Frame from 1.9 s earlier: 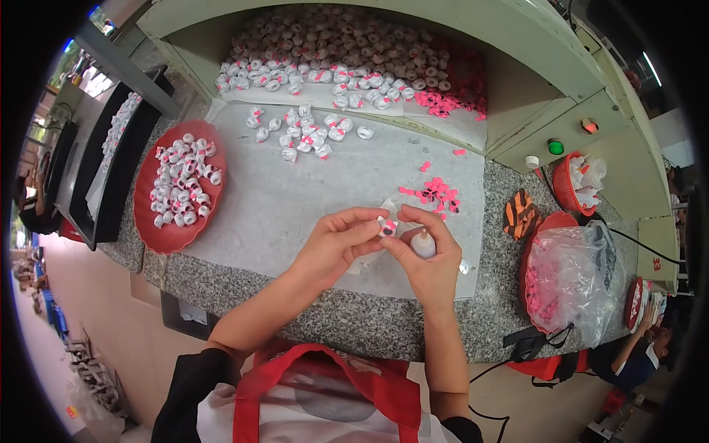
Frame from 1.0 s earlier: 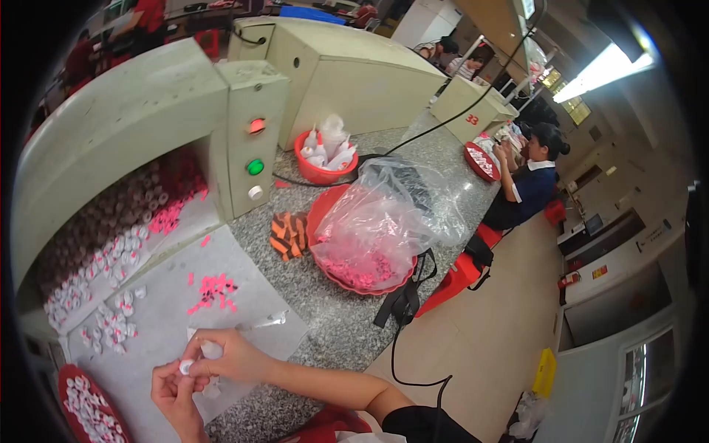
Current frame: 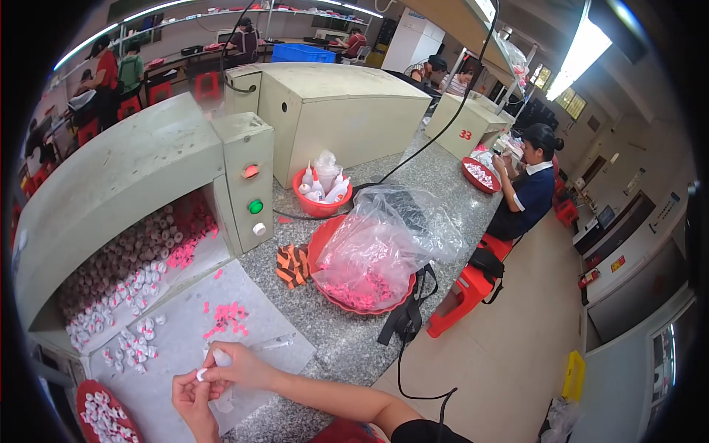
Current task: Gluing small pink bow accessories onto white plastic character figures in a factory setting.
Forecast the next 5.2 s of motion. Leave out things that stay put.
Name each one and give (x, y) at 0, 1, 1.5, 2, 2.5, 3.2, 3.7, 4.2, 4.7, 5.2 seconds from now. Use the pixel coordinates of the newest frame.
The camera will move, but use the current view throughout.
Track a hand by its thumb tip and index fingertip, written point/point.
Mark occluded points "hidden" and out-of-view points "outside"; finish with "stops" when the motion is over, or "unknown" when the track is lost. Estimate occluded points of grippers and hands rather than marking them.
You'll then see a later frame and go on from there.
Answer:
translucent glue bottle: (222, 358) (224, 355) (228, 350) (234, 355) (230, 349) (243, 381) (242, 382) (243, 384) (237, 389) (244, 385)
white character figure: hidden hidden hidden hidden (165, 363) (194, 374) stops
left hand: (200, 378)/(193, 370) (203, 375)/(197, 365) (210, 371)/(204, 359) (115, 409)/(99, 402) (163, 367)/(157, 351) (202, 385)/(188, 368) stops
right hand: (204, 373)/(206, 368) (208, 366)/(208, 361) (211, 360)/(212, 356) (214, 365)/(214, 355) (227, 363)/(223, 336) (235, 386)/(235, 366) (233, 385)/(230, 370) (233, 386)/(230, 373) (228, 390)/(225, 377) (233, 385)/(227, 373)

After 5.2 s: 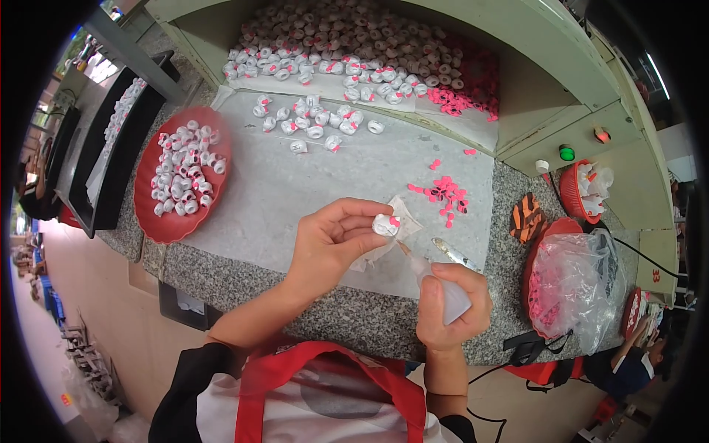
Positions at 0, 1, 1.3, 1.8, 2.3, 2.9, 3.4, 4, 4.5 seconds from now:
translucent glue bottle: (443, 292) (458, 224) (429, 187) (434, 241) (433, 247) (431, 245) (433, 255) (426, 235) (426, 231)
white character figure: (385, 225) (377, 215) (379, 214) (390, 227) (395, 232) (394, 232) (393, 248) (389, 231) hidden
left hand: (380, 239)/(383, 208) (374, 235)/(376, 202) (375, 229)/(375, 196) (382, 236)/(387, 209) (384, 241)/(397, 219) (386, 244)/(394, 220) (384, 256)/(388, 227) (381, 239)/(385, 223) (275, 155)/(279, 134)
right hand: (425, 276)/(443, 266) (444, 231)/(451, 223) (417, 191)/(434, 184) (399, 242)/(408, 234) (401, 243)/(413, 228) (399, 243)/(408, 226) (398, 258)/(409, 238) (397, 233)/(398, 225) (401, 230)/(410, 216)

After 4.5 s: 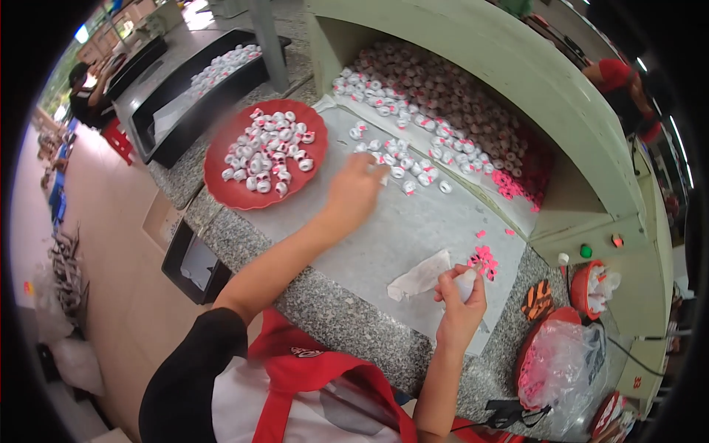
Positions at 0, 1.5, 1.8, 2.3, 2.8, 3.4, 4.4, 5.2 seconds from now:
translucent glue bottle: (464, 282) (471, 327) (474, 327) (476, 330) (478, 331) (482, 328) (493, 298) (480, 303)
small pink bow piece: hidden hidden hidden hidden hidden hidden (467, 294) (444, 280)
left hand: (363, 177)/(374, 163) (436, 276)/(449, 251) (433, 273)/(446, 249) (436, 277)/(447, 251) (437, 274)/(448, 249) (437, 270)/(449, 249) (437, 278)/(449, 256) (438, 279)/(451, 261)
right hand: (446, 275)/(455, 267) (458, 317)/(476, 308) (462, 315)/(480, 308) (463, 318)/(481, 310) (465, 319)/(481, 311) (482, 321)/(490, 309) (490, 287)/(494, 277) (453, 285)/(460, 283)

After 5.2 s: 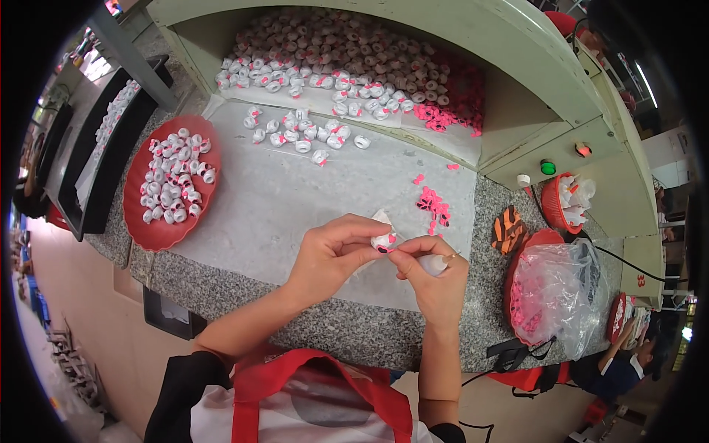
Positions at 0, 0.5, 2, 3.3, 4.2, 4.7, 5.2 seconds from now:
translucent glue bottle: (433, 264) (428, 273) (413, 255) (426, 297) (430, 302) (428, 303) (452, 245)
white character figure: (320, 157) (320, 157) (320, 157) (373, 232) stops
left hand: (375, 252)/(384, 227) (380, 258)/(391, 238) (245, 162)/(242, 143) (373, 250)/(372, 218) (370, 249)/(375, 218) unknown
right hand: (396, 253)/(403, 247) (391, 262)/(400, 246) (387, 244)/(395, 227) (408, 288)/(425, 274) (416, 291)/(428, 278) (413, 291)/(426, 276) (441, 244)/(449, 234)

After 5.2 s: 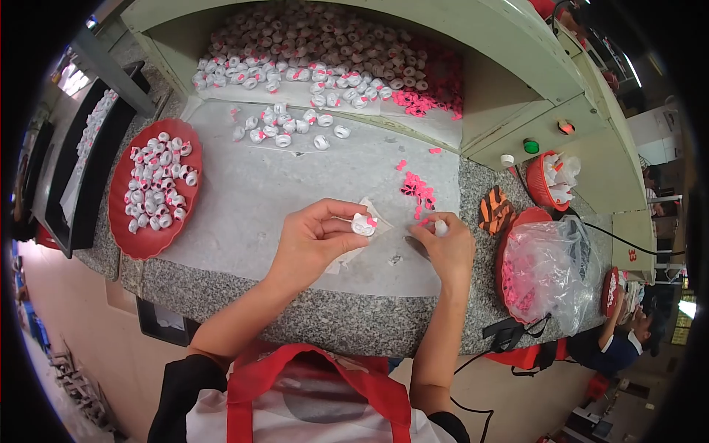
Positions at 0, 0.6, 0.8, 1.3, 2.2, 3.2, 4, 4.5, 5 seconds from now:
translucent glue bottle: (440, 228) (421, 255) (417, 255) (407, 238) (423, 248) (415, 235) (429, 281) (417, 281) (415, 285)
white character figure: (363, 224) (372, 230) (372, 229) (370, 222) (377, 237) hidden hidden hidden hidden
white character figure: (321, 142) (321, 142) (321, 142) (321, 142) (321, 142) (321, 142) (358, 215) stops
small pink bow piece: hidden (372, 238) (378, 231) (376, 224) hidden hidden hidden hidden hidden
left hand: (362, 241)/(363, 212) (364, 243)/(369, 217) (363, 243)/(370, 216) (366, 230)/(372, 211) (369, 251)/(373, 229) (186, 181)/(182, 162) (352, 225)/(359, 202) (352, 234)/(353, 204) (350, 232)/(353, 203)
right hand: (429, 227)/(436, 217) (384, 242)/(391, 235) (385, 242)/(394, 233) (378, 234)/(386, 223) (384, 239)/(383, 225) (382, 224)/(388, 212) (419, 273)/(434, 254) (402, 275)/(414, 259) (396, 275)/(412, 262)

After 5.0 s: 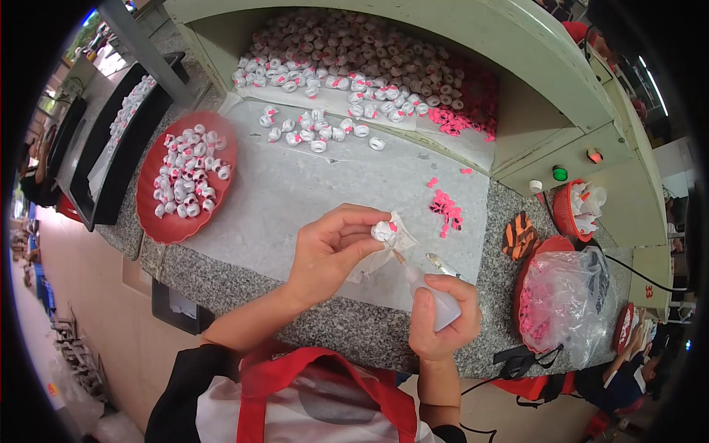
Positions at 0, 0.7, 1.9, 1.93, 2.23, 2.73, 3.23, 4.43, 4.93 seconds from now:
translucent glue bottle: (434, 301) (443, 298) (458, 262) (459, 265) (439, 271) (434, 275) (435, 266) (439, 268) (445, 263)
white character figure: (383, 231) (385, 229) (391, 237) (390, 235) (394, 243) (397, 246) (398, 247) (398, 249) (226, 169)
small pink bow piece: hidden hidden (437, 242) (435, 243) (394, 251) (403, 250) (402, 251) hidden hidden
left hand: (376, 243)/(383, 215) (376, 242)/(381, 213) (383, 248)/(388, 222) (383, 248)/(388, 223) (384, 253)/(393, 229) (387, 255)/(398, 236) (388, 252)/(401, 237) (390, 258)/(396, 236) (234, 183)/(233, 166)
right hand: (417, 290)/(434, 279) (427, 288)/(442, 276) (443, 249)/(448, 239) (435, 251)/(439, 241) (404, 259)/(411, 250) (401, 260)/(411, 247) (399, 255)/(407, 247) (399, 263)/(405, 243) (408, 249)/(415, 244)

